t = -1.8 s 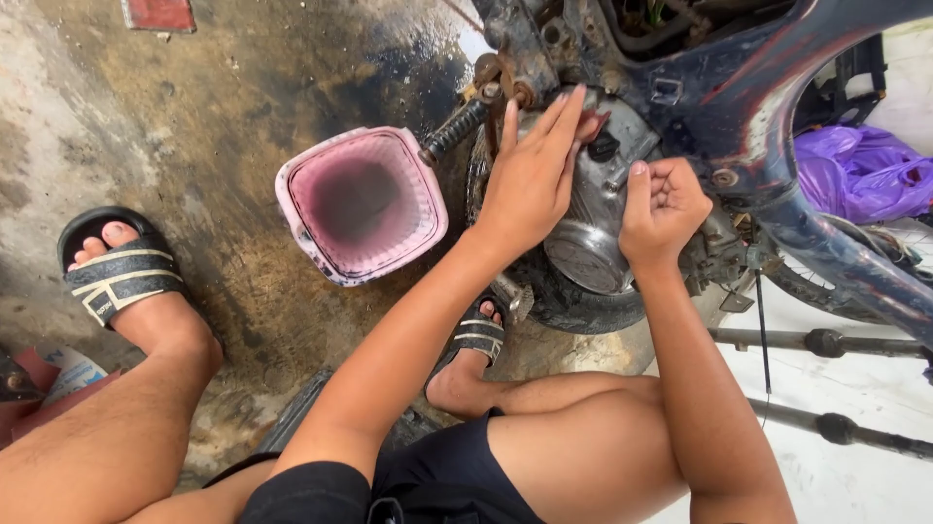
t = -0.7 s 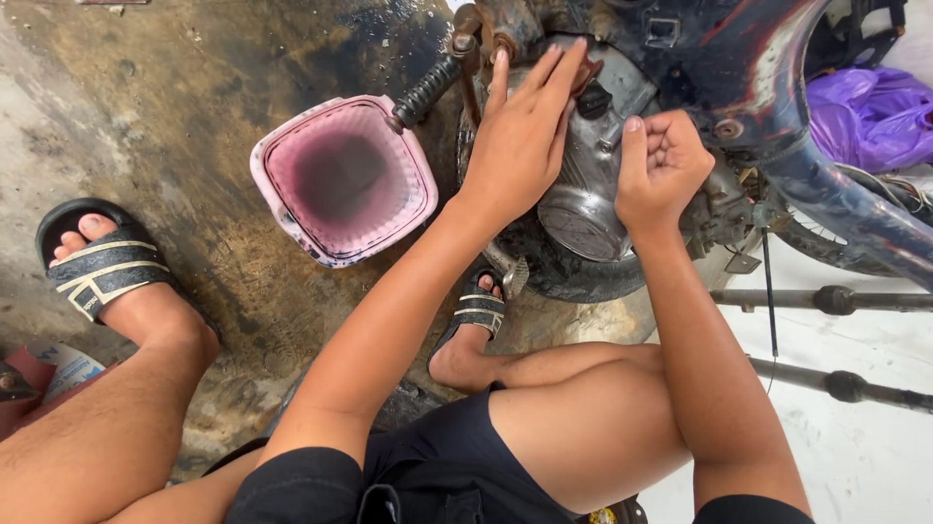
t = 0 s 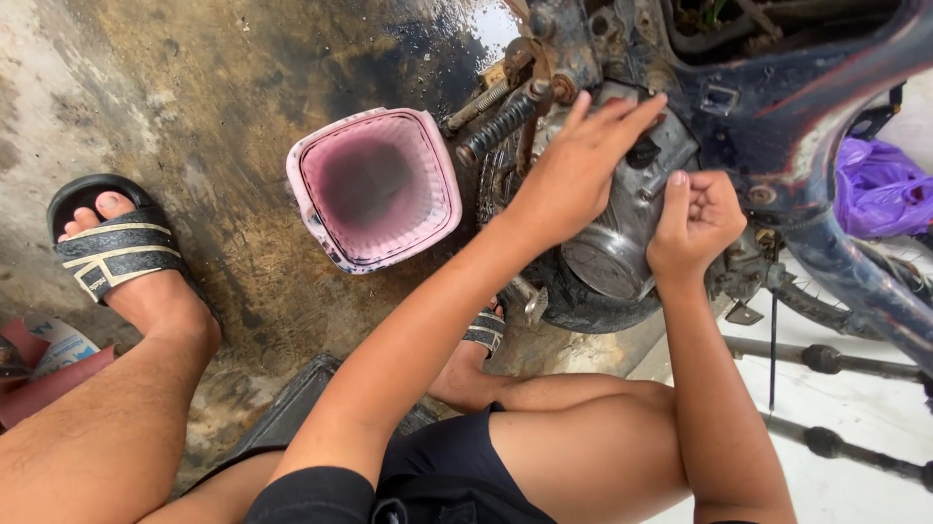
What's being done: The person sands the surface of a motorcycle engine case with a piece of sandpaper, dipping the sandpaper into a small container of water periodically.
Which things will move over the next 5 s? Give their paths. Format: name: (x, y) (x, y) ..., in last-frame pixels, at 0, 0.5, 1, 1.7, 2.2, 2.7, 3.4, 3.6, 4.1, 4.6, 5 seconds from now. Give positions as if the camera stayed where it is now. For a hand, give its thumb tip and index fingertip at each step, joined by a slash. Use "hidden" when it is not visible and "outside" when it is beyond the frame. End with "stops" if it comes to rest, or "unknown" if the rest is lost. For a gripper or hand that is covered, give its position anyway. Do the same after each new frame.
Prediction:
small folded red sandpaper piece: (636, 112) (597, 136) (610, 102) (613, 114) (609, 116) (609, 125) stops
left hand: (602, 156)/(660, 99) (567, 187)/(605, 124) (593, 161)/(615, 77) (596, 170)/(614, 117) (577, 169)/(623, 127) (580, 185)/(626, 137) (587, 191)/(620, 142) (587, 193)/(620, 144) (590, 188)/(619, 142) (592, 196)/(621, 143) (593, 186)/(623, 133)
right hand: (684, 172)/(673, 197) (696, 176)/(678, 191) (701, 183)/(684, 199) (704, 181)/(688, 197) (698, 178)/(682, 195) (701, 168)/(682, 190) stops

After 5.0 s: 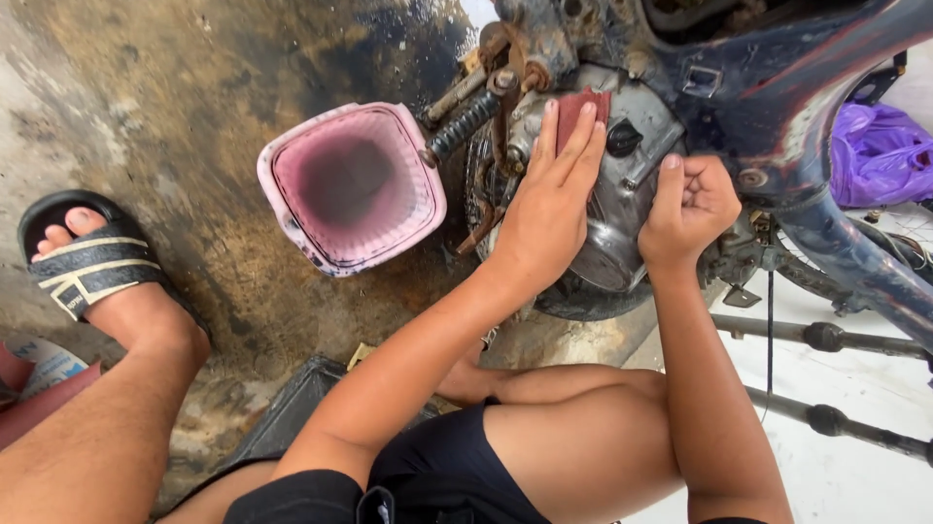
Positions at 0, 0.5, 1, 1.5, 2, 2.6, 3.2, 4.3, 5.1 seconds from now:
small folded red sandpaper piece: (580, 116) (579, 122) (591, 111) (584, 115) (572, 130) (568, 111) (583, 115) (592, 100) (585, 108)
left hand: (574, 180)/(600, 122) (548, 191)/(599, 137) (564, 168)/(605, 127) (553, 180)/(600, 131) (546, 197)/(582, 152) (548, 182)/(572, 124) (576, 166)/(596, 132) (586, 145)/(607, 118) (579, 154)/(605, 117)

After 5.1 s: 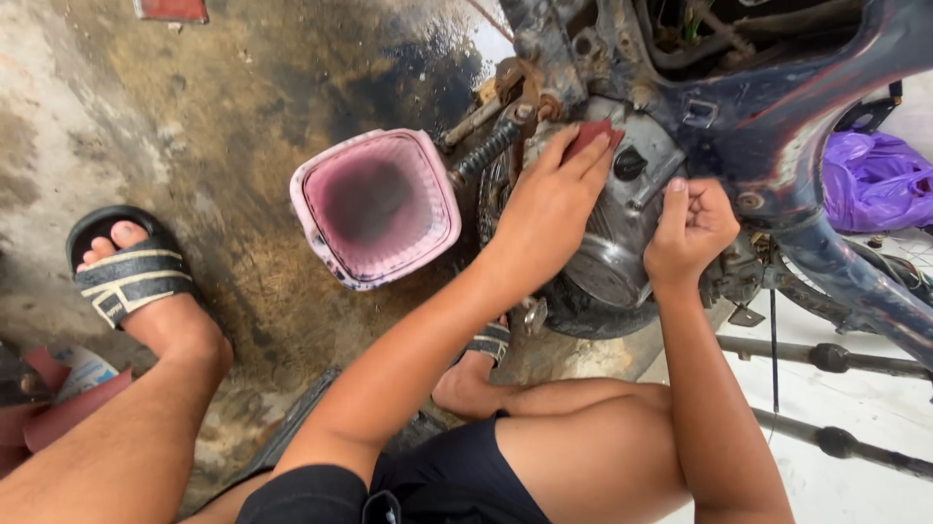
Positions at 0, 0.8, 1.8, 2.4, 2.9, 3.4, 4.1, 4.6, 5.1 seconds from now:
small folded red sandpaper piece: (592, 140) (587, 150) (567, 165) (589, 148) (596, 150) (592, 145) (597, 141) (590, 155) (597, 141)
left hand: (587, 181)/(610, 148) (569, 202)/(601, 163) (552, 223)/(580, 173) (611, 219)/(592, 161) (582, 177)/(598, 158) (582, 172)/(598, 157) (585, 172)/(601, 152) (576, 187)/(596, 162) (586, 173)/(605, 149)

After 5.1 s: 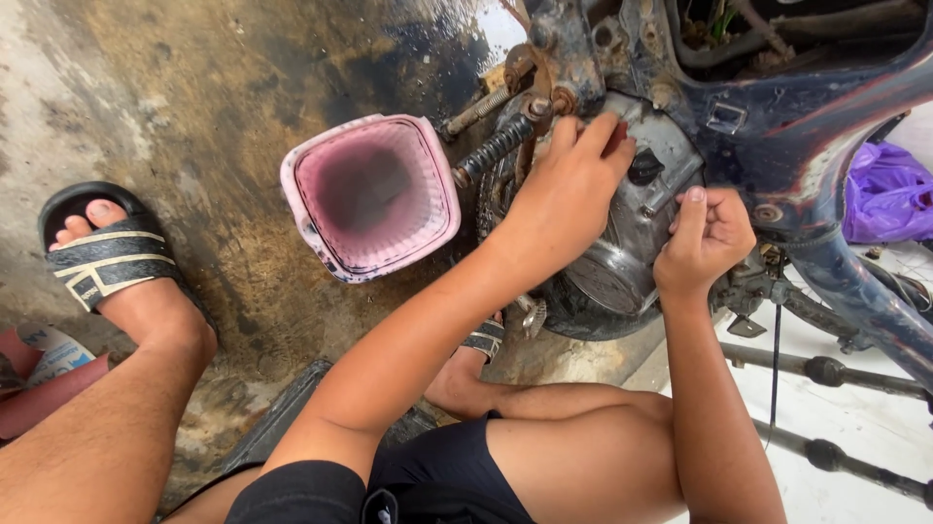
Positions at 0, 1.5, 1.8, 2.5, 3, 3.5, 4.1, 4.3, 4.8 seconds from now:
small folded red sandpaper piece: (615, 138) (605, 149) (606, 144) (576, 196) (604, 148) (615, 146) (618, 135) (606, 146) (616, 147)
left hand: (601, 172)/(622, 147) (589, 183)/(611, 158) (590, 182)/(611, 157) (560, 235)/(588, 192) (586, 189)/(615, 148) (606, 175)/(616, 149) (603, 167)/(623, 141) (605, 173)/(619, 150) (608, 172)/(624, 151)

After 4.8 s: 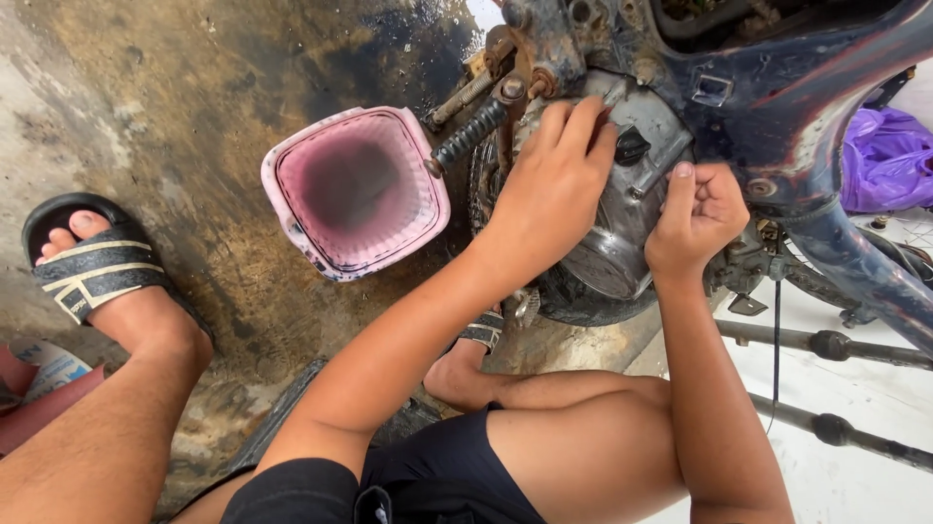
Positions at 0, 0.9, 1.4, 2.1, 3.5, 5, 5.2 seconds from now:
small folded red sandpaper piece: (598, 128) (587, 152) (550, 162) (560, 151) (600, 141) (524, 212) (397, 184)
left hand: (591, 155)/(606, 131) (585, 196)/(600, 144) (554, 205)/(570, 156) (575, 184)/(588, 132) (604, 143)/(609, 126) (519, 228)/(524, 211) (384, 204)/(385, 192)

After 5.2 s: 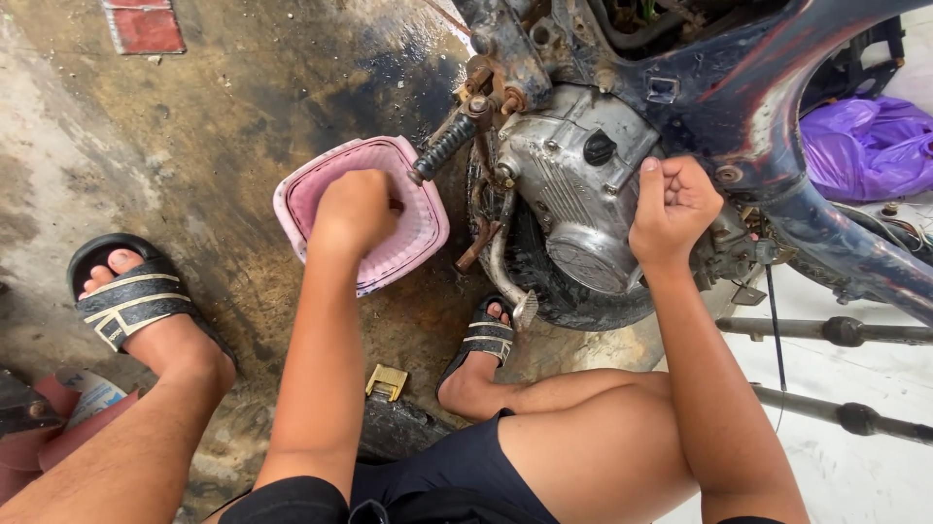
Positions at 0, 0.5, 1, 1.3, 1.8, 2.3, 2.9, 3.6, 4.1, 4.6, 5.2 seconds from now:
small folded red sandpaper piece: (395, 205) (467, 169) (576, 113) (521, 154) (564, 108) (565, 128) (567, 119) (572, 113) hidden hidden (577, 114)
left hand: (384, 224)/(385, 214) (383, 243)/(384, 236) (575, 113)/(577, 118) (559, 129)/(557, 121) (558, 111)/(566, 106) (537, 130)/(549, 120) (558, 117)/(567, 116) (565, 115)/(574, 113) (537, 115)/(553, 115) (541, 109)/(548, 126) (546, 115)/(560, 125)
right hand: (658, 159)/(647, 183) (648, 158)/(641, 181) (666, 173)/(668, 208) (652, 175)/(658, 210) (652, 165)/(656, 201) (654, 165)/(657, 202) (650, 168)/(655, 205) (656, 167)/(659, 198) (653, 159)/(650, 193) stops

